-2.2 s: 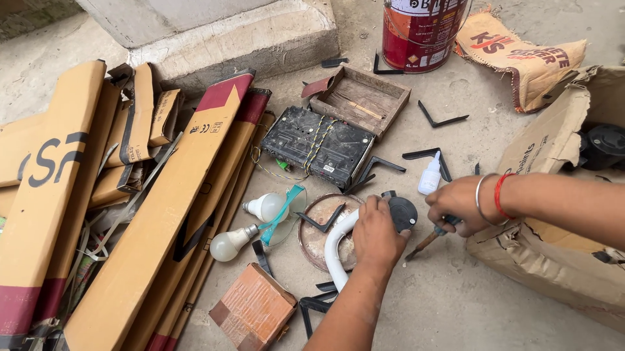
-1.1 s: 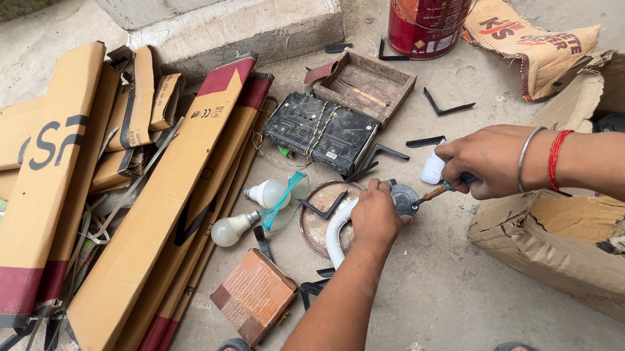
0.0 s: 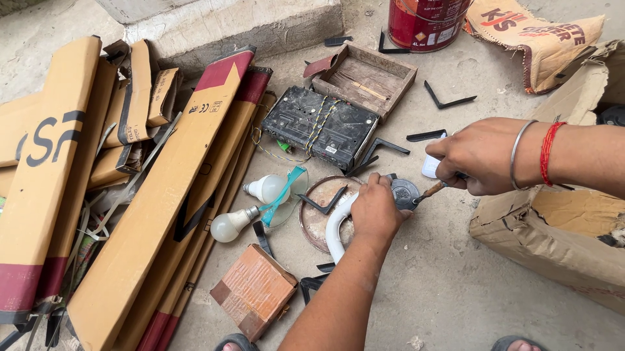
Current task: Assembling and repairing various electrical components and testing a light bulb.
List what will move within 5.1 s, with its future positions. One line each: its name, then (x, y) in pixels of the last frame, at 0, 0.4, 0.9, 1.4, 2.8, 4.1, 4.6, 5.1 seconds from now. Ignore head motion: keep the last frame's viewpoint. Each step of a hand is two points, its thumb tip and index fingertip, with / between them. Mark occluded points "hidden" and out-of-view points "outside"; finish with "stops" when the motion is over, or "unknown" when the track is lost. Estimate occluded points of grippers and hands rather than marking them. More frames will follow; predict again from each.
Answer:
blue-handled screwdriver: (439, 185) (442, 182) (440, 181) (429, 179) (435, 186) (431, 175) (431, 176) (432, 181)
right hand: (468, 183)/(462, 185) (467, 182)/(461, 180) (465, 169)/(436, 156) (442, 177)/(426, 153) (442, 177)/(425, 165) (441, 181)/(440, 161) (441, 180)/(424, 151) (445, 189)/(434, 164)

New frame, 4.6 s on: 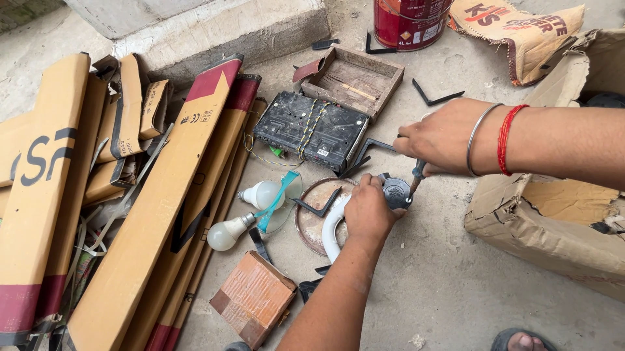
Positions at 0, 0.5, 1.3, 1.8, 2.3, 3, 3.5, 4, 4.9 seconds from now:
blue-handled screwdriver: (418, 174) (419, 178) (416, 174) (407, 158) (402, 165) (397, 171) (387, 175) (389, 171) (379, 173)
right hand: (428, 177)/(410, 149) (433, 185)/(421, 161) (427, 180)/(430, 152) (420, 164)/(417, 145) (417, 174)/(403, 155) (415, 180)/(400, 163) (392, 182)/(369, 161) (398, 152)/(372, 155) (368, 172)/(365, 148)

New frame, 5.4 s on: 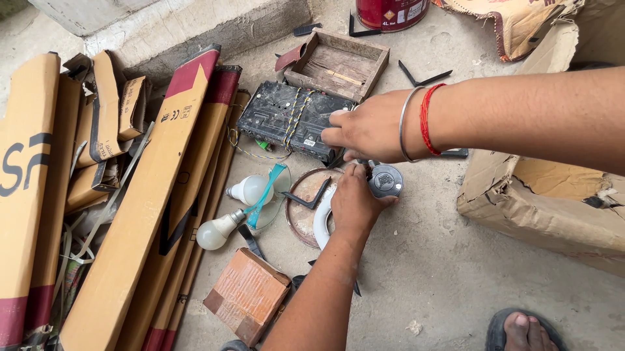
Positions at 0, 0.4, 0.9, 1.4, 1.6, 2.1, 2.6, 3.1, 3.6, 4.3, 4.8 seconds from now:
blue-handled screwdriver: (359, 162) (361, 156) (365, 151) (366, 150) (376, 154) (383, 146) (433, 152) (490, 167) stops
round black junction box: (385, 181) (385, 181) (384, 182) (384, 181) (386, 181) (384, 182) (379, 177) (408, 115) (500, 115) (483, 54) (568, 114)
torn tan cardboard scrap: (559, 179) (559, 179) (559, 179) (559, 179) (559, 179) (559, 179) (559, 179) (559, 179) (559, 182) (607, 172) (552, 273)
left hand: (395, 204)/(370, 174) (394, 205)/(369, 174) (394, 204)/(370, 171) (394, 204)/(368, 174) (394, 204)/(369, 171) (395, 204)/(370, 170) (393, 197)/(365, 165) (429, 137)/(382, 97) (515, 153)/(476, 87) (502, 89)/(440, 14) (597, 168)/(538, 75)
right hand: (350, 162)/(342, 142) (366, 156)/(344, 145) (369, 160)/(350, 147) (373, 161)/(348, 151) (359, 154)/(369, 130) (380, 158)/(377, 134) (432, 135)/(462, 133) (562, 172)/(572, 174) (528, 191)/(516, 161) (531, 73)/(506, 20) (596, 155)/(541, 81)

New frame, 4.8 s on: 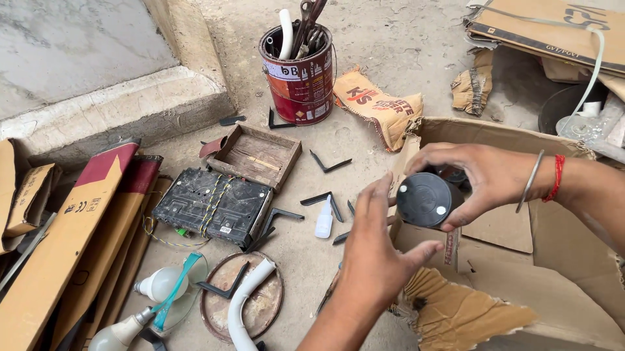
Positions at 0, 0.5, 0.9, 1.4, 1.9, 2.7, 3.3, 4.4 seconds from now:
round black junction box: (427, 200) (470, 209) (461, 205) (454, 207) stops
grey-white PVC pipe bend: (235, 307) (235, 307) (235, 307) (235, 307) (235, 307) (215, 328) (218, 268) outside
left hand: (442, 246)/(394, 177) (452, 311)/(430, 268) (451, 307)/(431, 273) (408, 265)/(410, 246) (207, 270)/(209, 264) (177, 310)/(189, 303) (226, 293)/(236, 265) (119, 145)/(70, 73)
right hand: (447, 232)/(405, 176) (464, 227)/(479, 191) (450, 224)/(483, 194) (475, 197)/(487, 167) (329, 205)/(332, 194) (269, 291)/(259, 279) (276, 260)/(292, 248) (259, 249)/(277, 206)

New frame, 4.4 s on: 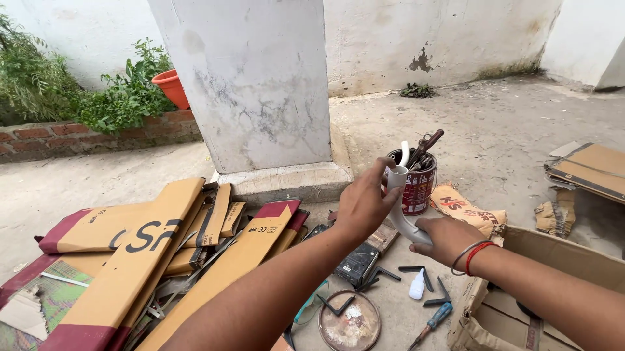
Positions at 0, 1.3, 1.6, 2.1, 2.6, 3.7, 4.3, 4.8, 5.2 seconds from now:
grey-white PVC pipe bend: (396, 216) (491, 182) (485, 184) (503, 204) outside (575, 327) stops
left hand: (400, 190)/(390, 168) (419, 171)/(419, 192) (415, 170)/(421, 186) (460, 183)/(457, 197) (509, 249)/(497, 240) (469, 242)/(462, 228) (393, 204)/(391, 188) (379, 198)/(376, 185) (369, 203)/(367, 192)
right hand: (415, 254)/(424, 238) (494, 212)/(503, 208) (499, 207)/(494, 224) (501, 225)/(507, 222) (611, 330)/(621, 340) (542, 294)/(555, 296) (415, 188)/(419, 185) (398, 191)/(400, 171) (406, 192)/(406, 188)

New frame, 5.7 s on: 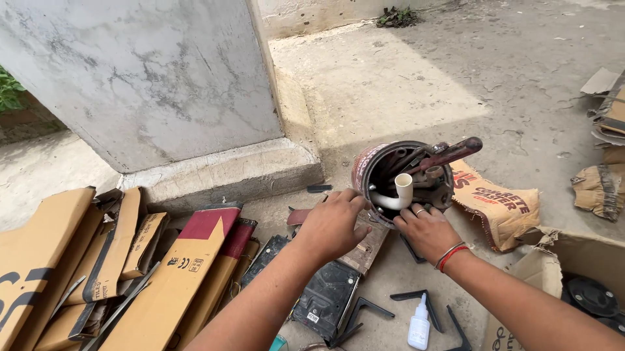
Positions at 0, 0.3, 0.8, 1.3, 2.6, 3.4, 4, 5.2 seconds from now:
cream-white PVC pipe bend: (402, 199) (406, 202) (398, 197) (400, 174) (400, 181) (494, 253) outside outside
red paint can of tools: (400, 181) (404, 182) (409, 178) (408, 181) (405, 163) stops
left hand: (368, 231)/(365, 209) (386, 221)/(387, 189) (390, 216)/(408, 202) (359, 161)/(370, 156) (350, 154)/(336, 132) (442, 210)/(460, 188) (600, 344)/(616, 311) (508, 327)/(515, 303)
right hand: (411, 230)/(404, 222) (414, 232)/(408, 224) (412, 229)/(407, 222) (414, 228)/(407, 218) (413, 173)/(378, 193) (469, 238)/(468, 256) outside (574, 302)/(576, 308)

